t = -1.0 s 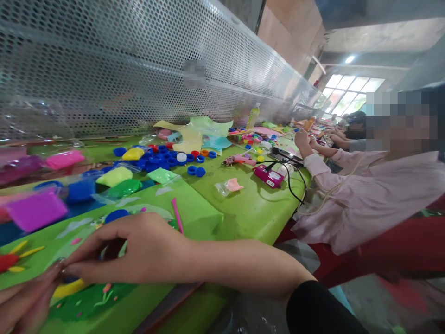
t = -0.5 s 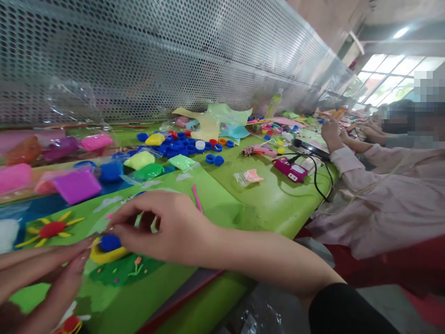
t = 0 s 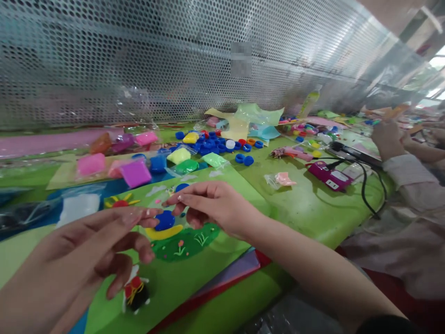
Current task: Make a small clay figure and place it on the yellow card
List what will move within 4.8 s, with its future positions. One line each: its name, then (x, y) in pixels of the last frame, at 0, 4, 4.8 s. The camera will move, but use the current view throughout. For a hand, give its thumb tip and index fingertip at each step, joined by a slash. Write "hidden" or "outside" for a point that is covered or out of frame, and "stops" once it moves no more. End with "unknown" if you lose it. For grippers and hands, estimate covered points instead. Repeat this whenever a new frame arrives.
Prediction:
tiny peach clay ball: (148, 212) outside hidden
left hand: (141, 218)/(134, 220) outside outside
right hand: (177, 198)/(169, 208) (115, 242)/(84, 228) (110, 247)/(92, 230)

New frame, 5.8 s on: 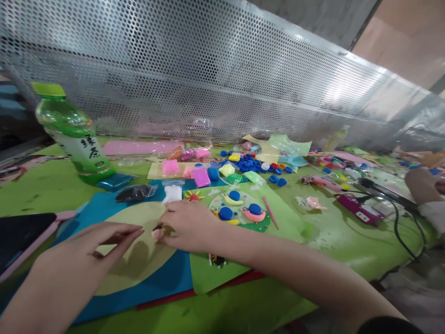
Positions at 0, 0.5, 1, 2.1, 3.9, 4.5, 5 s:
peach clay head with black hair: (157, 234) (161, 227) (209, 219) (221, 225) (215, 233) (214, 237) (214, 238)
tiny peach clay ball: hidden (140, 227) (170, 234) hidden hidden (209, 244) (212, 249)
left hand: (132, 232)/(131, 232) (134, 232)/(132, 235) (172, 232)/(166, 227) (203, 235)/(201, 212) unknown
right hand: (154, 237)/(162, 229) (157, 230)/(162, 224) (208, 225)/(207, 218) (220, 235)/(218, 224) (215, 243)/(209, 230) (213, 246)/(207, 232) (214, 249)/(207, 235)

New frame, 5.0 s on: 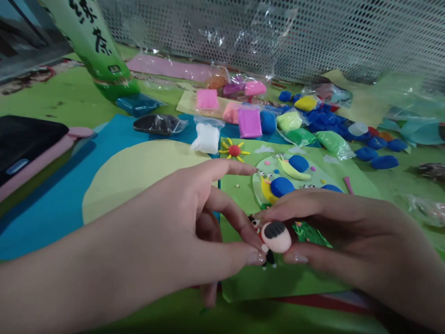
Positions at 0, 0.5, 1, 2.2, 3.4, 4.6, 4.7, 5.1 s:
peach clay head with black hair: (276, 237) (276, 240) (277, 241) (285, 224) (282, 226) (243, 194) (222, 159) (218, 155)
tiny peach clay ball: (265, 248) (265, 250) (264, 249) (270, 227) (268, 229) hidden hidden hidden
left hand: (262, 247)/(257, 169) (270, 246)/(256, 171) (272, 249)/(256, 167) (262, 241)/(239, 157) (258, 230)/(238, 164) (258, 205)/(239, 149) (232, 176)/(228, 128) (209, 155)/(221, 137)
right hand: (271, 253)/(262, 224) (270, 256)/(264, 230) (270, 255)/(263, 233) (276, 237)/(279, 213) (275, 241)/(276, 216) (284, 220)/(275, 187) (285, 199)/(271, 184) (263, 188)/(238, 180)

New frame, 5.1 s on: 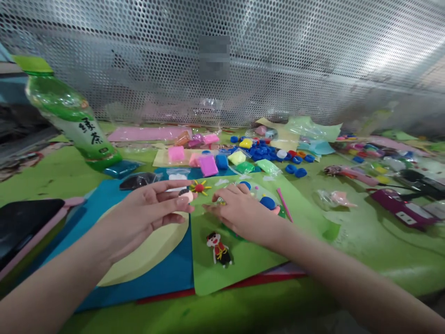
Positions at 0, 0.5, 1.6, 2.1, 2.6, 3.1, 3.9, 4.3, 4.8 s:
peach clay head with black hair: (186, 197) (188, 200) (203, 225) (201, 217) (205, 223) (210, 224) (211, 224) (215, 225) (218, 225)
tiny peach clay ball: hidden hidden (219, 216) (217, 209) (218, 217) (215, 218) (210, 218) hidden hidden
left hand: (179, 199)/(188, 184) (193, 198)/(193, 187) (207, 230)/(206, 201) (204, 212)/(210, 210) (209, 220)/(213, 213) (211, 220)/(212, 204) (205, 227)/(211, 203) (208, 227)/(211, 205) (206, 221)/(201, 189)
right hand: (220, 212)/(204, 211) (216, 216)/(202, 216) (218, 225)/(211, 215) (224, 211)/(213, 205) (224, 217)/(214, 217) (224, 221)/(212, 215) (225, 222)/(208, 216) (221, 221)/(213, 215) (225, 222)/(214, 219)

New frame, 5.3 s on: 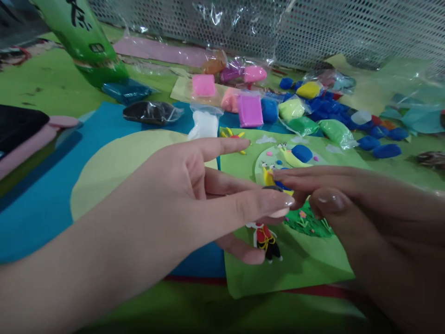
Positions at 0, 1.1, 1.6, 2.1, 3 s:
peach clay head with black hair: (277, 203) (287, 212) (287, 214) (285, 214) (281, 210)
left hand: (260, 197)/(242, 135) (262, 208)/(239, 140) (261, 207)/(239, 138) (268, 207)/(241, 137) (287, 221)/(252, 142)

